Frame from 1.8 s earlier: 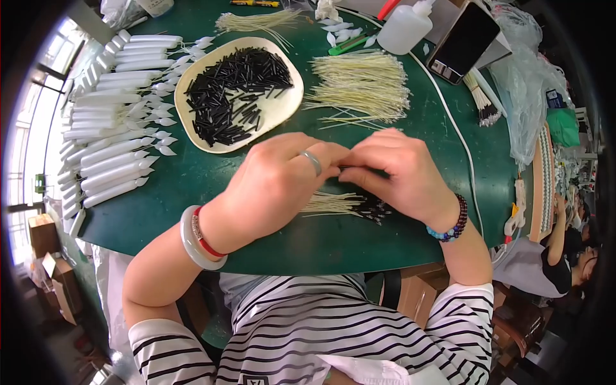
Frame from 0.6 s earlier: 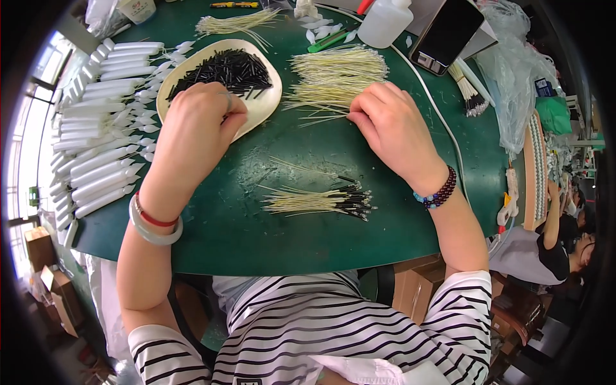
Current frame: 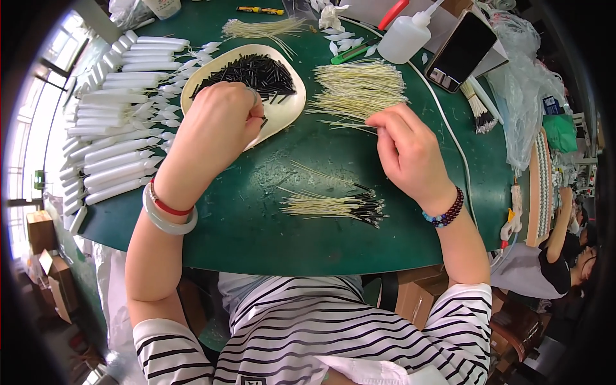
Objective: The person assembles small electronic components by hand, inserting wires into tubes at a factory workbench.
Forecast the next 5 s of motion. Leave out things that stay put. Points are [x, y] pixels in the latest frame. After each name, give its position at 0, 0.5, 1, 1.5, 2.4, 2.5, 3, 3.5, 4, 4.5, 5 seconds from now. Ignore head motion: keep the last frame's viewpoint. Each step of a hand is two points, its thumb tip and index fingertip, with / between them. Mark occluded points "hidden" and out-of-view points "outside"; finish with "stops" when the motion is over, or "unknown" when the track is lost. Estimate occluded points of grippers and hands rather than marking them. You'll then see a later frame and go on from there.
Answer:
thin cream LED wire: [350, 125] [356, 144] [352, 151] [359, 150] [366, 156] [368, 166] [358, 165] [349, 164] [339, 168] [333, 171] [333, 171]
small black tube: [264, 122] [335, 145] [338, 152] [337, 152] [336, 151] [351, 162] [354, 166] [356, 170] [358, 173] [362, 183] [362, 183]
small black tube: hidden hidden hidden hidden hidden hidden hidden hidden hidden [265, 114] [334, 153]
left hand: [255, 120]/[251, 112] [315, 150]/[329, 141] [320, 158]/[333, 149] unknown
right hand: [374, 134]/[370, 119] [369, 146]/[365, 139] [365, 150]/[361, 145] [371, 151]/[367, 147] [357, 166]/[362, 155] [353, 172]/[357, 162] [353, 177]/[357, 166] [357, 175]/[367, 168] [375, 135]/[384, 129] [377, 136]/[384, 134] [381, 144]/[374, 131]

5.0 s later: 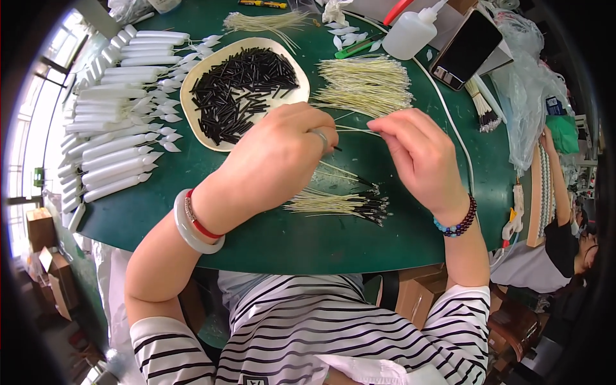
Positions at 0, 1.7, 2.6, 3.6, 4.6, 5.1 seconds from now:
thin cream LED wire: [354, 130] [359, 149] [345, 156] [343, 161] stops
small black tube: [337, 148] hidden [353, 157] [360, 170] hidden hidden
thin cream LED wire: hidden hidden [351, 127] [356, 122] [355, 146] [353, 149]
left hand: [320, 150]/[328, 142] [327, 155]/[340, 136] [322, 161]/[324, 155] [272, 107]/[261, 104] [323, 151]/[333, 145] [324, 155]/[339, 145]
right hand: [385, 140]/[378, 127] [355, 160]/[355, 133] [357, 165]/[365, 156] [371, 128]/[369, 120] [368, 146]/[365, 143] [364, 153]/[364, 148]

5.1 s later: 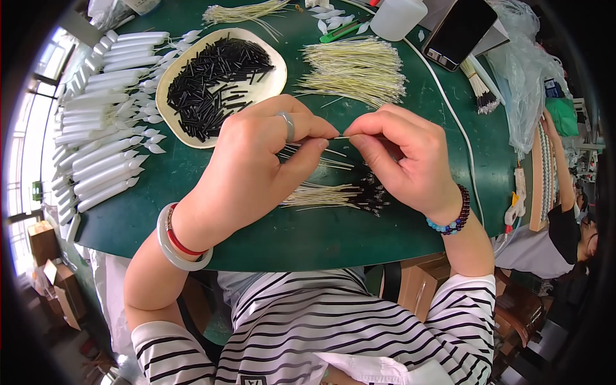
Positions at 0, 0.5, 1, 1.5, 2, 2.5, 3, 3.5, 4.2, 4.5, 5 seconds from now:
thin cream LED wire: [343, 138] [340, 146] [338, 140] [324, 147] [324, 147] hidden hidden hidden hidden hidden hidden
small black tube: [331, 139] [352, 140] [370, 141] [362, 148] [362, 148] hidden hidden hidden hidden hidden hidden
thin cream LED wire: hidden hidden hidden hidden [355, 88] [341, 122] [344, 136] [338, 137] [334, 152] [344, 147] [323, 151]
small black tube: hidden hidden hidden hidden hidden hidden [333, 139] [331, 139] [357, 146] [366, 148] [359, 151]
left hand: [312, 146]/[327, 134] [320, 144]/[339, 129] [299, 138]/[307, 129] [243, 104]/[245, 93] [259, 91]/[263, 80] [318, 153]/[322, 146] [312, 147]/[321, 137] [311, 143]/[322, 132] [312, 156]/[321, 138] [304, 153]/[316, 146] [248, 104]/[253, 92]
right hand: [356, 141]/[355, 136] [345, 156]/[347, 146] [381, 147]/[380, 143] [365, 90]/[373, 89] [377, 91]/[378, 85] [371, 124]/[364, 109] [355, 137]/[345, 128] [352, 145]/[348, 132] [350, 158]/[354, 152] [378, 153]/[374, 147] [374, 91]/[383, 87]

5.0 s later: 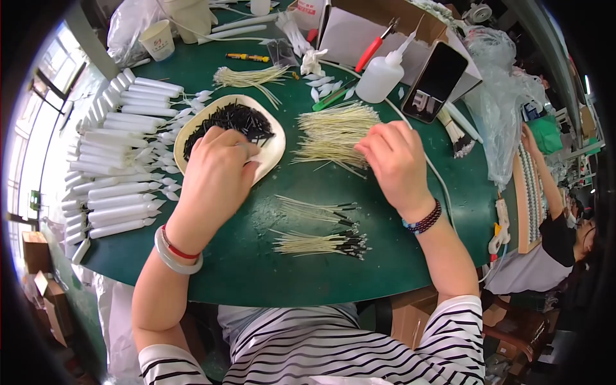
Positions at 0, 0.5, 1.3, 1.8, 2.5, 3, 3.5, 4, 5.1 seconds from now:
thin cream LED wire: hidden hidden [334, 161] [349, 144] [357, 146] [334, 171] [336, 185] [332, 186] [328, 195]
small black tube: hidden hidden hidden hidden hidden [314, 179] [327, 186] [326, 185] [339, 195]
left hand: [253, 163]/[258, 154] [250, 154]/[247, 153] [305, 179]/[311, 170] [301, 177]/[305, 170] [310, 181]/[318, 173] [303, 185]/[307, 179] [312, 195]/[325, 185] [314, 192]/[322, 178] [300, 200]/[310, 196]
right hand: [358, 150]/[366, 147] [359, 148]/[351, 134] [350, 166]/[350, 153] [370, 151]/[367, 139] [381, 156]/[380, 139] [352, 175]/[347, 169] [350, 184]/[344, 182] [345, 193]/[339, 180] [343, 204]/[343, 191]

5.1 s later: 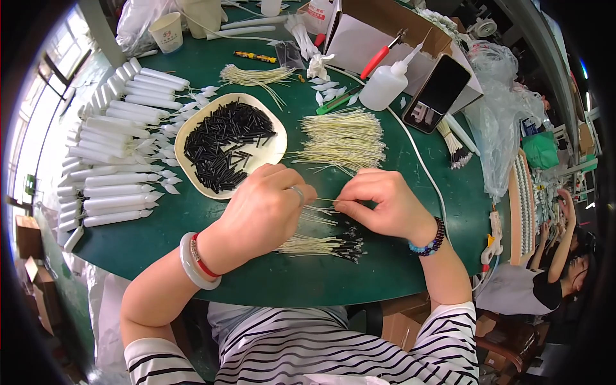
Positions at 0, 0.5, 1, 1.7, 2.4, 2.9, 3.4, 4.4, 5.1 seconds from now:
thin cream LED wire: hidden hidden hidden hidden [362, 140] [348, 158] [329, 181] [333, 187] [327, 199]
left hand: [299, 203]/[309, 199] [259, 156]/[258, 144] [253, 143]/[253, 138] [250, 146]/[258, 137] [303, 169]/[310, 160] [285, 181]/[301, 171] [312, 201]/[325, 190] [316, 197]/[328, 185] [312, 211]/[327, 196]
right hand: [341, 208]/[342, 195] [351, 154]/[356, 149] [367, 159]/[364, 151] [376, 156]/[376, 152] [382, 148]/[384, 138] [375, 160]/[377, 155] [344, 188]/[338, 178] [340, 195]/[339, 187] [339, 203]/[336, 196]

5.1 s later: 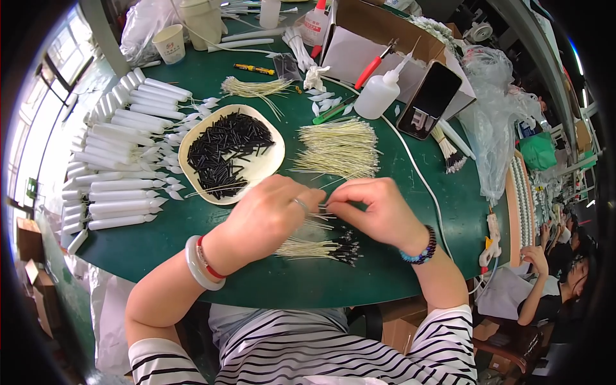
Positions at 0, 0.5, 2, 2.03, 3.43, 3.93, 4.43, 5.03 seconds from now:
thin cream LED wire: [322, 205] [328, 208] [309, 208] [309, 208] hidden hidden hidden hidden
thin cream LED wire: hidden hidden [361, 145] [354, 148] [328, 191] [325, 191] [318, 203] [318, 205]
left hand: [307, 217]/[322, 202] [299, 215]/[304, 206] [249, 167]/[246, 153] [248, 168]/[245, 157] [308, 197]/[319, 188] [307, 199]/[318, 190] [311, 208]/[316, 198] [303, 209]/[305, 204]
right hand: [333, 209]/[331, 203] [349, 209]/[350, 208] [389, 150]/[375, 145] [376, 157]/[365, 151] [338, 190]/[333, 187] [329, 199]/[333, 192] [323, 207]/[323, 201] [330, 211]/[332, 205]

